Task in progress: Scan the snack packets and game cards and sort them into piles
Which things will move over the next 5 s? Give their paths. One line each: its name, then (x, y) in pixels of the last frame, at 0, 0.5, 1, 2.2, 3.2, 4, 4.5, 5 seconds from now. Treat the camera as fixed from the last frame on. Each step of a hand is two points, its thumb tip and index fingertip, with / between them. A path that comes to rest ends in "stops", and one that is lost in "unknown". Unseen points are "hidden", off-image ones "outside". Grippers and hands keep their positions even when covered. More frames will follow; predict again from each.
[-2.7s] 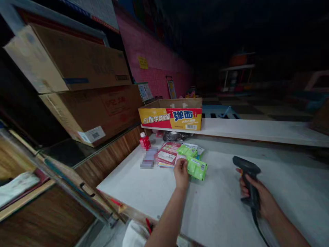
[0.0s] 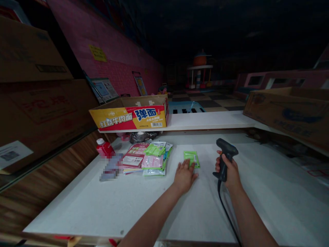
black barcode scanner: (226, 155) (228, 153) (225, 157) (216, 162) (210, 180) (213, 171) (225, 160) (223, 157)
green snack packet: (191, 158) (205, 145) stops
green snack packet: (155, 150) (155, 150) (155, 150) (154, 152) (172, 166) (173, 167) (186, 160) (191, 150)
left hand: (198, 175)/(195, 164) (213, 158)/(209, 149) (172, 155)/(176, 149) (151, 154)/(143, 149) (167, 166)/(165, 169) (169, 166)/(165, 167) (182, 160)/(179, 156) (199, 163)/(198, 155)
right hand: (221, 154)/(219, 152) (224, 152)/(222, 151) (219, 156)/(218, 154) (210, 162)/(209, 159) (206, 189)/(203, 183) (209, 175)/(206, 172) (219, 160)/(218, 157) (218, 157)/(217, 156)

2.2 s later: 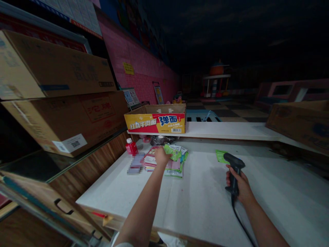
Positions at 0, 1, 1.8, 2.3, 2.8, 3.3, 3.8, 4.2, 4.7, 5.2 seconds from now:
black barcode scanner: (234, 169) (228, 185) (232, 177) (244, 168) (242, 166) (242, 165) (244, 171) (244, 170) (242, 167) (231, 171)
green snack packet: (173, 153) (190, 168) (191, 168) (203, 164) (209, 156) (211, 152) stops
white snack packet: (175, 148) (175, 148) (175, 148) (175, 148) (175, 148) (175, 148) (175, 148) (175, 147) (190, 148) (197, 160)
left hand: (170, 155)/(164, 149) (185, 167)/(183, 169) (188, 167)/(183, 168) (199, 164)/(196, 160) (216, 169)/(215, 162) (216, 165)/(211, 157) (174, 149)/(171, 149) (175, 150)/(166, 146) (191, 152)/(187, 149) (199, 162)/(196, 160)
right hand: (228, 168)/(227, 166) (224, 191)/(221, 187) (227, 179)/(224, 177) (238, 168)/(237, 165) (237, 165)/(235, 164) (237, 166)/(235, 163) (237, 170)/(235, 167) (238, 169)/(235, 167) (236, 168)/(234, 165) (228, 175)/(224, 171)

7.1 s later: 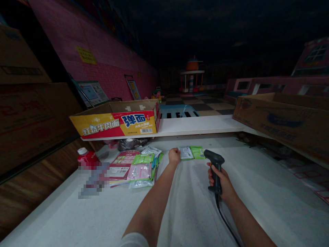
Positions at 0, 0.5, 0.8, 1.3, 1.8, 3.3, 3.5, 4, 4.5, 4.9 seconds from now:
green snack packet: (143, 158) (143, 158) (143, 158) (145, 161) (160, 156) (169, 166) (169, 164) (191, 153) (197, 152) (197, 152)
left hand: (182, 149)/(181, 149) (188, 163)/(187, 154) (170, 160)/(170, 153) (146, 164)/(134, 162) (162, 158)/(158, 157) (172, 166)/(166, 164) (172, 166)/(167, 163) (188, 152)/(187, 151) (194, 159)/(195, 154) (200, 165)/(198, 156)
right hand: (211, 165)/(209, 165) (210, 166)/(208, 165) (210, 168)/(208, 166) (210, 170)/(209, 168) (209, 169)/(208, 167) (211, 168)/(209, 169) (214, 167)/(211, 167) (218, 163)/(214, 163) stops

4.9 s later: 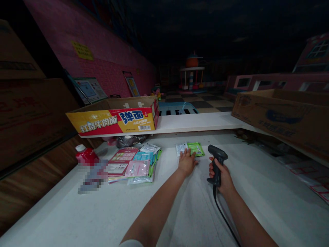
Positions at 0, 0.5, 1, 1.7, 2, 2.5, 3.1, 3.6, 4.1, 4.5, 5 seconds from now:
black barcode scanner: (217, 161) (218, 163) (217, 164) (216, 163) (215, 163) (209, 163) (202, 168) (208, 165) (218, 163) (216, 163) (215, 160)
white snack packet: (150, 148) (150, 148) (150, 148) (153, 149) (158, 151) (176, 163) (170, 159) (170, 159) (178, 169) (177, 164) (189, 146)
left hand: (198, 161)/(196, 153) (155, 151)/(153, 148) (148, 152)/(144, 152) (151, 151)/(149, 150) (156, 148)/(156, 148) (171, 164)/(167, 161) (166, 163)/(163, 166) (166, 163)/(162, 166) (169, 162)/(167, 164) (171, 155)/(171, 162) (189, 145)/(184, 144)
right hand: (214, 159)/(211, 158) (212, 163)/(210, 161) (211, 164)/(209, 162) (211, 163)/(209, 162) (210, 163)/(208, 161) (205, 166)/(202, 164) (199, 173)/(198, 172) (204, 168)/(201, 166) (214, 162)/(210, 162) (213, 162)/(210, 162) (211, 160)/(209, 160)

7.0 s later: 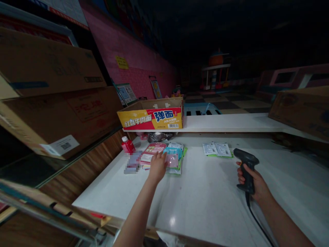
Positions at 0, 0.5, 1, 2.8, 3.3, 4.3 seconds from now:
black barcode scanner: (247, 165) (246, 166) (239, 164) (247, 161) stops
white snack packet: (209, 148) (209, 148) (209, 148) (209, 148) (209, 148) (223, 145)
pink snack packet: (172, 160) (171, 159) (199, 151) hidden (197, 147) (210, 146)
left hand: (165, 163)/(168, 153) (165, 165)/(164, 156) (199, 155)/(199, 155) unknown
right hand: (242, 166)/(238, 164) (240, 165)/(236, 163) (236, 165)/(229, 162) (244, 160)/(239, 161) stops

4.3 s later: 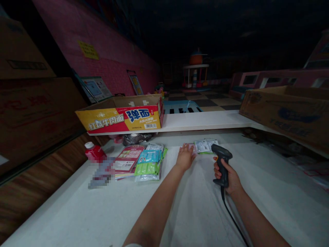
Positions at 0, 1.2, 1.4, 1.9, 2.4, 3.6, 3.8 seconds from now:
black barcode scanner: (223, 160) (223, 163) (223, 163) (222, 162) (221, 162) (207, 170) (208, 169)
blue snack packet: (151, 156) (151, 156) (151, 159) (167, 154) (176, 156) (168, 153) (169, 153)
left hand: (194, 156)/(192, 147) (150, 159)/(140, 159) (150, 160)/(140, 156) (166, 154)/(163, 153) (174, 159)/(172, 159) (172, 158)/(169, 157) (172, 157)/(169, 156)
right hand: (220, 159)/(215, 159) (219, 163)/(215, 162) (219, 163)/(215, 162) (218, 162)/(214, 161) (217, 161)/(214, 161) (205, 176)/(203, 174) (206, 174)/(203, 172)

